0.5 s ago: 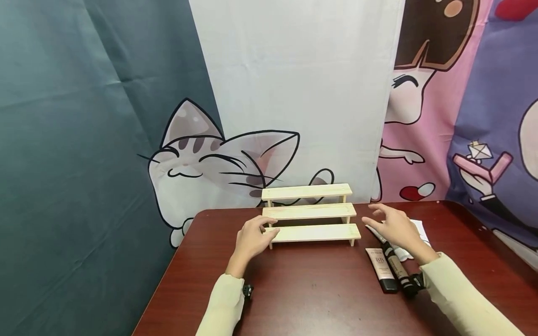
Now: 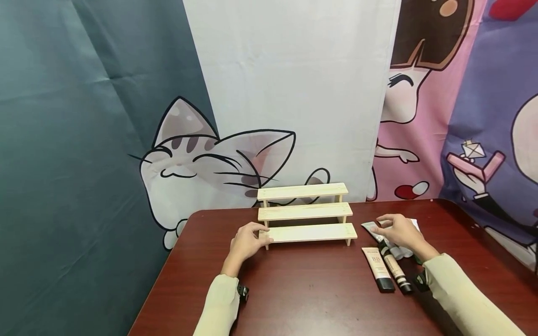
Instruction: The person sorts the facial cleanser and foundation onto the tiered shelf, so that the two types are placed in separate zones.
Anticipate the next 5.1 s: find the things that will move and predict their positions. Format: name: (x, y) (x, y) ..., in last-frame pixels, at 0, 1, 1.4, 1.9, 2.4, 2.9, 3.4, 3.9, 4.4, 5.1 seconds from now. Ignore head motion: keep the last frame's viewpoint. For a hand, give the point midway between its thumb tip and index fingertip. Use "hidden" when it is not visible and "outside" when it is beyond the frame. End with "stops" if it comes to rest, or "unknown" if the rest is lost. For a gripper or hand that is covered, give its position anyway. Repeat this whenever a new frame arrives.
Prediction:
translucent gray cleanser tube: (377, 235) (376, 236) (376, 237) (378, 234) (380, 232) (371, 220) (357, 211) (339, 203) (321, 191) (291, 173)
right hand: (376, 227) (377, 235) (377, 237) (379, 236) (380, 231) (371, 215) (357, 205) (342, 200) (323, 187) (293, 169)

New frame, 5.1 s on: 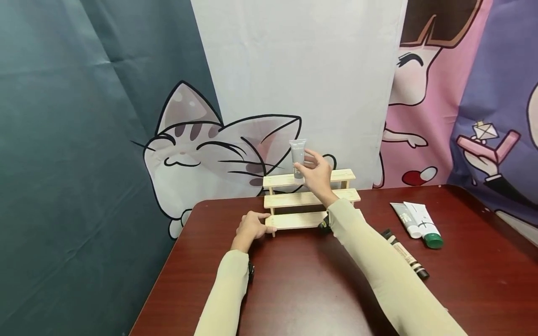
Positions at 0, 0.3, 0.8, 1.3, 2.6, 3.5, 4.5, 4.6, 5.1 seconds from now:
translucent gray cleanser tube: (298, 159) (289, 159) (284, 160) stops
right hand: (300, 156) (289, 156) (284, 156) (283, 159) (282, 162) (306, 165) (348, 175) (355, 177) (380, 188)

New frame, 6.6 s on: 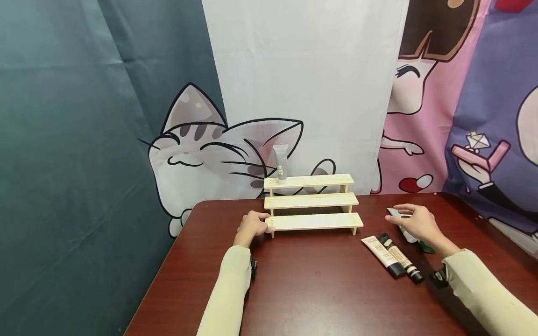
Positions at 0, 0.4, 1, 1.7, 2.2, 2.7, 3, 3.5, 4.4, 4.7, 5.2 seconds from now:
translucent gray cleanser tube: (404, 228) (404, 228) (404, 228) (404, 228) (404, 228) (404, 228) (404, 228) (402, 225) (395, 225) stops

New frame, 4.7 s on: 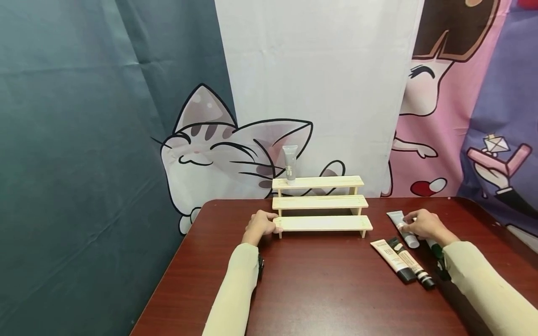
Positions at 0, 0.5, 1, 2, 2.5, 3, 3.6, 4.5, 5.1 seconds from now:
translucent gray cleanser tube: (403, 229) (402, 229) (400, 227) (392, 206) (384, 202) (372, 197) (359, 194) (344, 185) (336, 177)
right hand: (405, 227) (401, 226) (399, 223) (393, 202) (385, 197) (374, 193) (360, 189) (345, 181) (338, 174)

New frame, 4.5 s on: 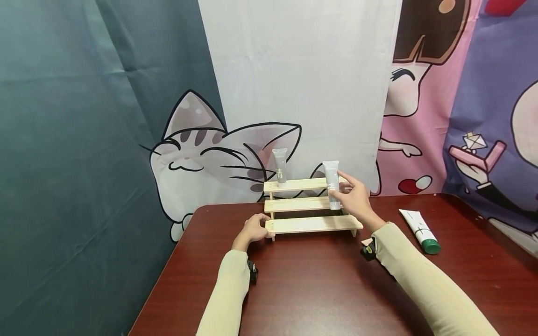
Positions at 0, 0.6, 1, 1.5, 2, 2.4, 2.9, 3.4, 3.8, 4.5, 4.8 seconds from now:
translucent gray cleanser tube: (333, 185) (326, 177) (319, 173) (313, 169) (306, 165) (303, 164) stops
right hand: (334, 181) (327, 174) (321, 170) (315, 166) (309, 164) (305, 163) (299, 165) (301, 165) (301, 166) (308, 167) (315, 170)

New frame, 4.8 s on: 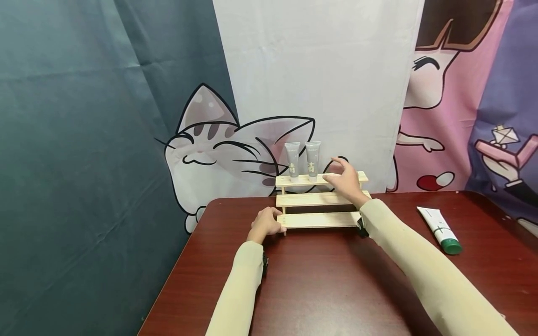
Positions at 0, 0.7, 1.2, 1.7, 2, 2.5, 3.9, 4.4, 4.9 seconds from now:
right hand: (328, 165) (351, 167) (366, 173) (386, 180) (401, 186) (418, 197) (444, 225) (441, 225) (435, 220)

